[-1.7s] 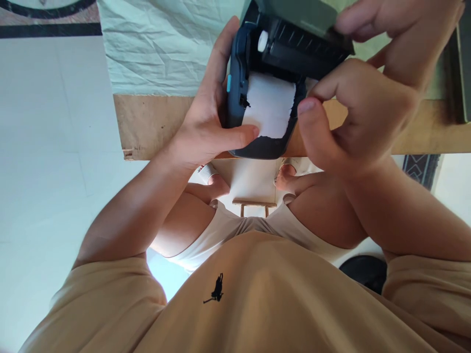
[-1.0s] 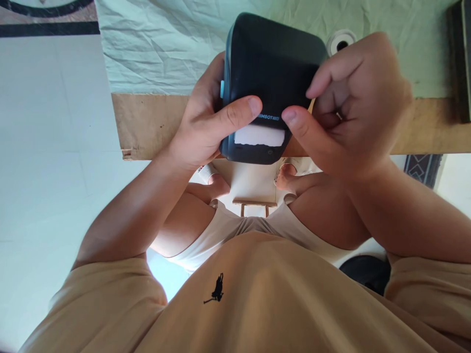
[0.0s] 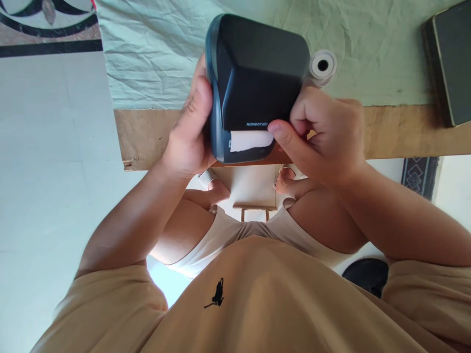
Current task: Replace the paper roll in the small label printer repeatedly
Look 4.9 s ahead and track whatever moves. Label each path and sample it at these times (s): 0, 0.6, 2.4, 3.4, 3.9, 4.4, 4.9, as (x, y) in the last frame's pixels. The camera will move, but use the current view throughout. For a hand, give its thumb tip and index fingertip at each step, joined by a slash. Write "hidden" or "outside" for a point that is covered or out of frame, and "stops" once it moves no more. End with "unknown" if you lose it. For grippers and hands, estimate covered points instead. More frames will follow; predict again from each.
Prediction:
dark portable label printer: (255, 88) (248, 91) (255, 110) (250, 106) (253, 106) stops
white paper roll with wide core: (251, 140) (247, 130) (254, 116) (326, 86) (378, 64) (351, 58) (362, 41)
left hand: (201, 63)/(244, 56) (200, 50)/(256, 72) (229, 95)/(248, 95) (212, 87)/(235, 77) (221, 86)/(246, 79) stops
right hand: (273, 127)/(305, 138) (270, 139)/(290, 134) (280, 122)/(278, 113) unknown

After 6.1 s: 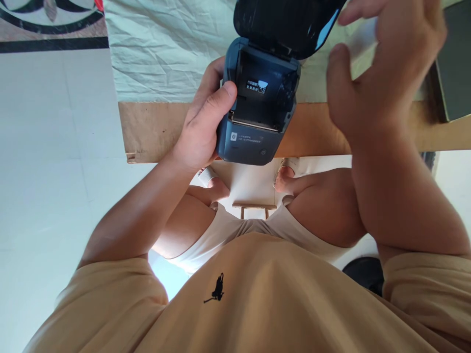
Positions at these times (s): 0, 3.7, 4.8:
white paper roll with narrow core: hidden (321, 99) (311, 103)
left hand: (230, 70)/(253, 69) (231, 70)/(255, 64) (223, 80)/(255, 63)
right hand: (341, 62)/(336, 25) (296, 120)/(312, 96) (302, 123)/(298, 89)

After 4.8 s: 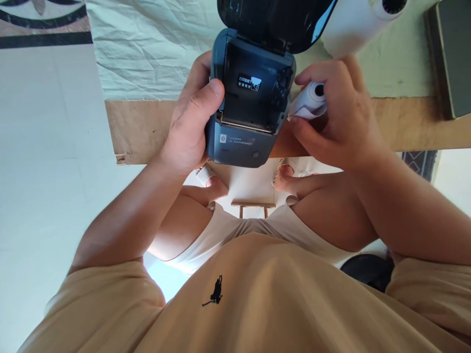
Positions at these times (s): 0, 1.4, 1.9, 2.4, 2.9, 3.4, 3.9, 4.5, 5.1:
dark portable label printer: (252, 96) (243, 101) (241, 102) (250, 100) (252, 100) (253, 100) (251, 100) (250, 99) (245, 90)
white paper roll with narrow core: (309, 101) (267, 66) (251, 100) (249, 104) (253, 111) (250, 141) (245, 139) (243, 140) (245, 127)
left hand: (208, 76)/(246, 57) (226, 80)/(251, 66) (219, 84)/(246, 74) (232, 135)/(234, 34) (230, 142)/(230, 37) (239, 127)/(239, 45) (239, 99)/(242, 62) (239, 92)/(241, 56) (201, 51)/(264, 58)
right hand: (299, 122)/(294, 86) (261, 97)/(267, 70) (267, 114)/(264, 113) (253, 144)/(255, 133) (311, 93)/(307, 77) (271, 118)/(273, 65) (263, 129)/(263, 57) (259, 128)/(256, 61) (267, 122)/(261, 38)

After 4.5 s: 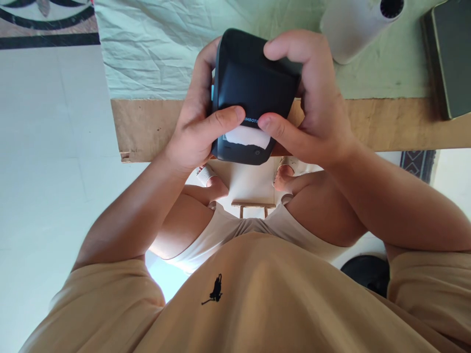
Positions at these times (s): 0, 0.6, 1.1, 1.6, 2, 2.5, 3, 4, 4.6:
dark portable label printer: (255, 96) (249, 88) (247, 90) (248, 90) (251, 89) (256, 88) (254, 96) stops
white paper roll with narrow core: (247, 136) (249, 124) (246, 123) (246, 123) (246, 122) (253, 106) (257, 99) hidden (333, 79)
left hand: (245, 89)/(246, 55) (207, 51)/(268, 58) (209, 43)/(247, 69) (213, 62)/(226, 88) (215, 57)/(245, 75) (229, 61)/(248, 83) (233, 70)/(254, 84) (222, 65)/(245, 59) (232, 71)/(261, 60)
right hand: (263, 125)/(260, 60) (270, 119)/(265, 38) (267, 127)/(263, 39) (268, 127)/(261, 46) (266, 134)/(266, 40) (290, 103)/(299, 50) (339, 44)/(348, 68) unknown

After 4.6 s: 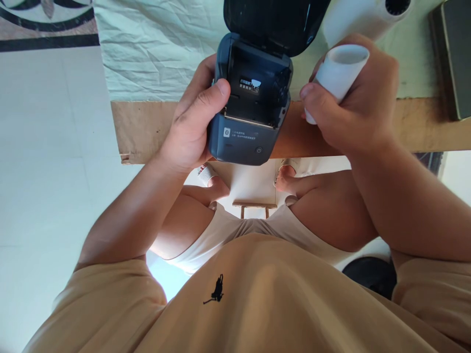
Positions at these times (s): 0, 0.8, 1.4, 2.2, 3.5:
white paper roll with narrow core: (336, 80) (327, 65) (320, 71) (319, 73) (316, 69)
left hand: (231, 73)/(261, 61) (228, 78)/(248, 61) (228, 77)/(250, 61) (226, 79)/(248, 60) (215, 68)/(251, 64)
right hand: (300, 91)/(322, 89) (295, 93)/(314, 57) (301, 94)/(303, 61) (320, 95)/(309, 56) (423, 53)/outside

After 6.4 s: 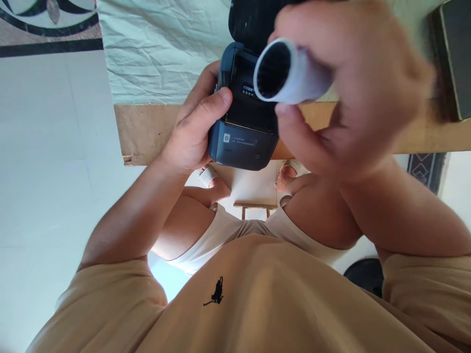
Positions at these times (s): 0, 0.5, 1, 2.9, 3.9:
white paper roll with wide core: hidden (265, 89) (255, 104) (250, 131) (248, 145)
left hand: (226, 83)/(248, 74) (228, 76)/(248, 76) (229, 95)/(247, 76) (257, 136)/(245, 78) (246, 117)/(249, 84)

